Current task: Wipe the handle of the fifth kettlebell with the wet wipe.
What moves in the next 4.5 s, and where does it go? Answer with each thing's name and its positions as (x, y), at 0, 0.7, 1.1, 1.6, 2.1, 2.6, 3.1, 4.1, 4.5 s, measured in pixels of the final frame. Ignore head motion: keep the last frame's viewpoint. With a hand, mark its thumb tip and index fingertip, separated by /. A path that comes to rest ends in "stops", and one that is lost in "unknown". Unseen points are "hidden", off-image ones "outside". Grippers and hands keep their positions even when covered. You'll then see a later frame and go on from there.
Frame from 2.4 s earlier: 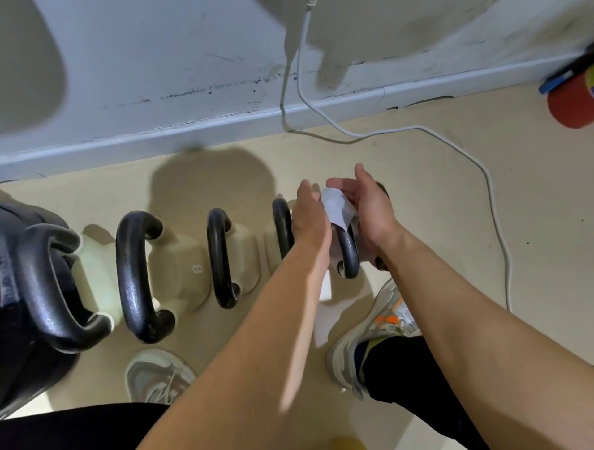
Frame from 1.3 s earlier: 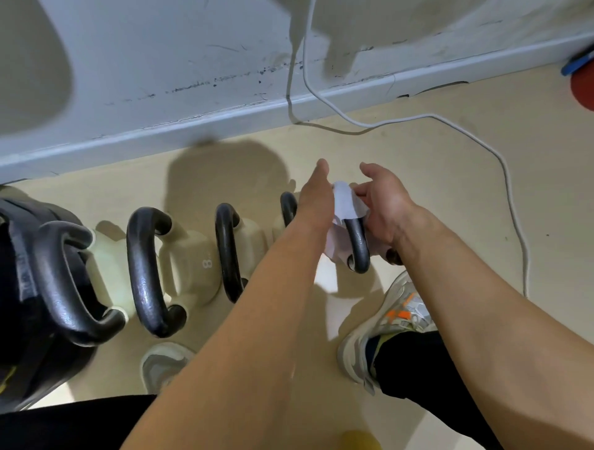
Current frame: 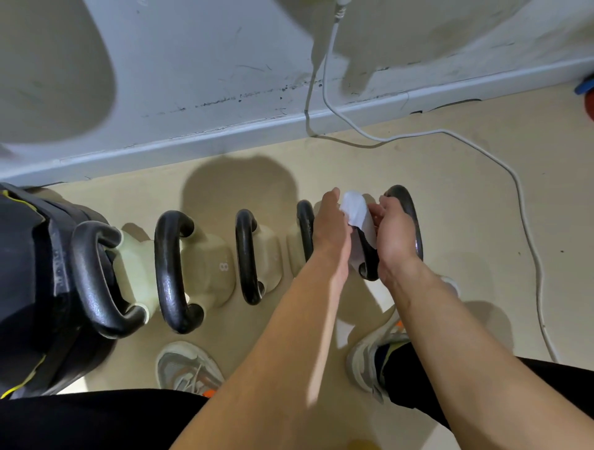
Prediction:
white wet wipe: (357, 212) (360, 201) (362, 210) (393, 185) (376, 208) (349, 233) (349, 239) (372, 251) (402, 250)
left hand: (341, 193)/(359, 208) (352, 198)/(359, 218) (349, 217)/(361, 233) (375, 182)/(372, 202) (352, 214)/(360, 220) (369, 250)/(344, 241) (369, 251)/(335, 238) (356, 283)/(349, 286) (378, 262)/(389, 272)
right hand: (377, 197)/(351, 216) (373, 213)/(370, 228) (374, 220)/(374, 237) (407, 170)/(393, 180) (385, 211)/(380, 226) (377, 198)/(347, 217) (389, 195)/(358, 225) (382, 253)/(370, 264) (422, 256)/(410, 245)

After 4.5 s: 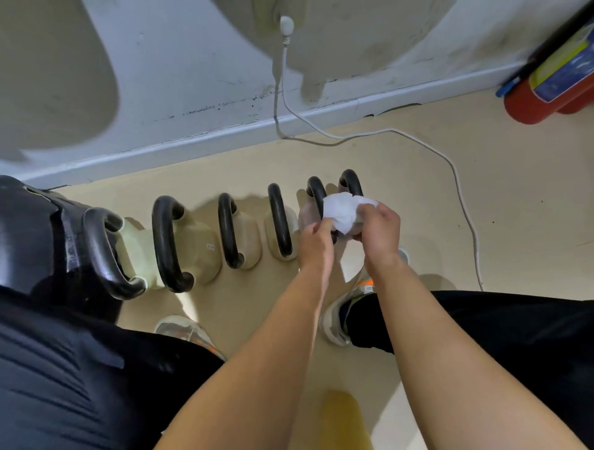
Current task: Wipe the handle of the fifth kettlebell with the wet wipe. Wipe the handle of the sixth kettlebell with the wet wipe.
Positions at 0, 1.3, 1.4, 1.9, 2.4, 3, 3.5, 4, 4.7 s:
white wet wipe: (344, 211) (369, 189) (365, 189) (352, 191) (347, 192) (349, 193) (353, 194) (348, 187) (353, 189)
left hand: (328, 222)/(336, 229) (354, 187)/(349, 189) (354, 183)/(342, 177) (340, 193)/(334, 167) (352, 228)/(353, 216) (364, 241)/(354, 219) (356, 244)/(335, 215) (360, 241)/(337, 216) (345, 200)/(351, 197)
right hand: (360, 214)/(349, 206) (373, 190)/(371, 179) (371, 195)/(368, 179) (373, 181)/(392, 170) (335, 170)/(343, 186) (337, 182)/(346, 194) (344, 202)/(348, 208) (342, 187)/(346, 200) (342, 200)/(355, 210)

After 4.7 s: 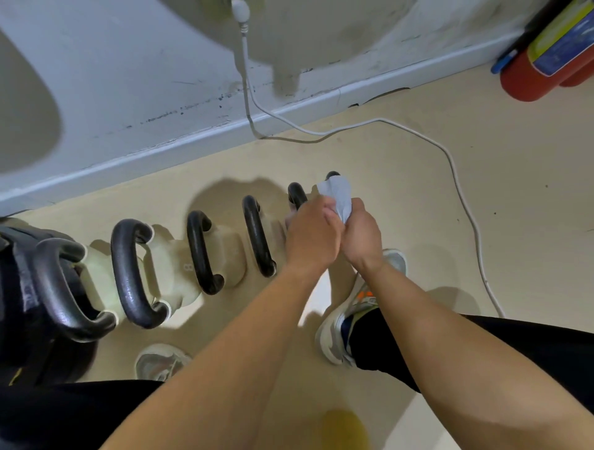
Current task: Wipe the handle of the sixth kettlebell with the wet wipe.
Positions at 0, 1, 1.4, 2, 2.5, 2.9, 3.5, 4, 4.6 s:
white wet wipe: (338, 195) (339, 190) (348, 209) (346, 216) (343, 214) (347, 229) (342, 208) (344, 213) (343, 218)
left hand: (328, 210)/(336, 205) (330, 168)/(335, 170) (344, 173)/(342, 178) (348, 176)/(338, 166) stops
right hand: (327, 208)/(343, 216) (341, 188)/(341, 200) (339, 222)/(346, 218) (333, 217)/(334, 230) (329, 211)/(345, 222) (339, 228)/(347, 233) (328, 212)/(335, 218) (328, 216)/(335, 224) (325, 224)/(340, 225)

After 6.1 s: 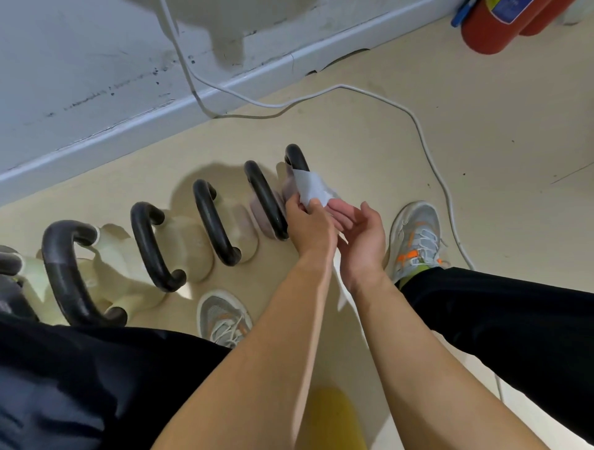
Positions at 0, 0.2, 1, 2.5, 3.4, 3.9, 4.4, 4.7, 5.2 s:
white wet wipe: (313, 188) (321, 193) (313, 199) (314, 202) (305, 184) (287, 139) (318, 161) (314, 161) (308, 160)
left hand: (310, 201)/(309, 193) (307, 197)/(311, 198) (327, 210)/(307, 202) (322, 198)/(319, 198) (282, 176)/(276, 166) (285, 139)/(290, 126) (298, 146)/(314, 155) (298, 152)/(305, 160) (297, 142)/(300, 153)
right hand: (360, 210)/(331, 209) (356, 214)/(343, 210) (290, 153)/(303, 162) (319, 155)/(321, 182) (326, 178)/(324, 170) (325, 152)/(323, 141) (321, 179)/(312, 195) stops

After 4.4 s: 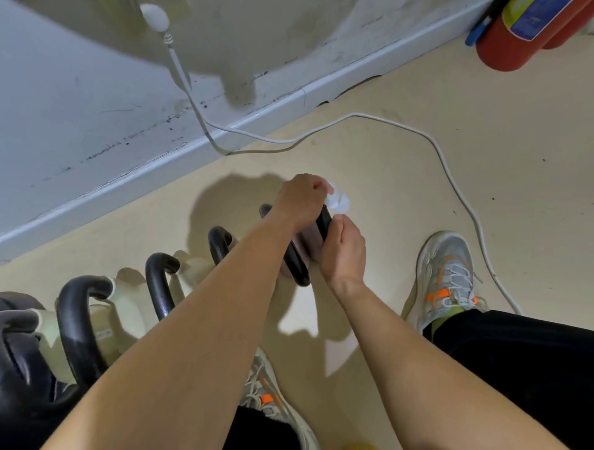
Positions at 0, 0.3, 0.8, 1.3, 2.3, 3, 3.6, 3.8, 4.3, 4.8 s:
white wet wipe: (337, 200) (333, 200) (326, 199) (327, 204) (332, 199) (330, 204) (322, 222) (330, 199) (334, 199) (338, 208)
left hand: (316, 186)/(333, 194) (315, 191)/(322, 197) (313, 181)/(317, 191) (329, 194)/(310, 153) (315, 184)/(327, 194) (314, 187)/(323, 193) (310, 189)/(325, 197) (307, 195)/(331, 213) (306, 209)/(308, 204) (293, 180)/(312, 201)

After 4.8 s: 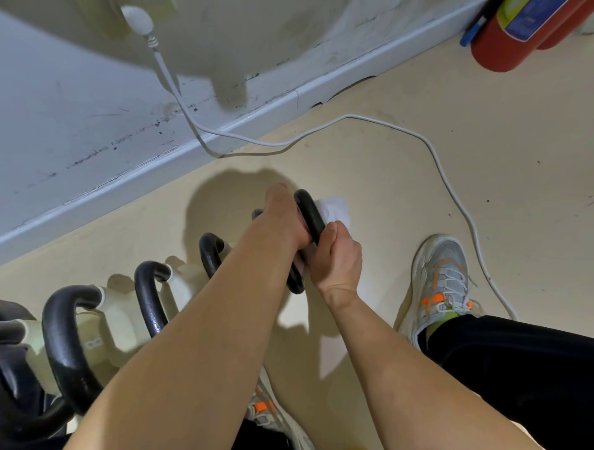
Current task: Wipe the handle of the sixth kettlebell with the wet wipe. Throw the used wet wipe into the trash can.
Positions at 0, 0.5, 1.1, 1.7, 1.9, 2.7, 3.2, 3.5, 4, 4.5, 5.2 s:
white wet wipe: (332, 212) (315, 172) (324, 212) (318, 198) (326, 207) (333, 218) (315, 190) (322, 211) (268, 189) (324, 186) (219, 343)
left hand: (286, 185)/(306, 206) (302, 160)/(322, 181) (332, 159)/(325, 208) (324, 157)/(321, 198) (335, 171)/(317, 208) (339, 195)/(314, 211) (306, 192)/(308, 198) (288, 184)/(298, 201) (289, 178)/(305, 190) (306, 192)/(316, 195) (222, 338)/(218, 290)
right hand: (331, 227)/(327, 247) (329, 225)/(328, 246) (333, 227)/(330, 247) (332, 226)/(329, 246) (334, 227)/(328, 246) (335, 226)/(328, 244) (333, 224)/(329, 247) (326, 230)/(329, 246) (331, 230)/(330, 248) (330, 227)/(330, 247) (252, 285)/(224, 317)

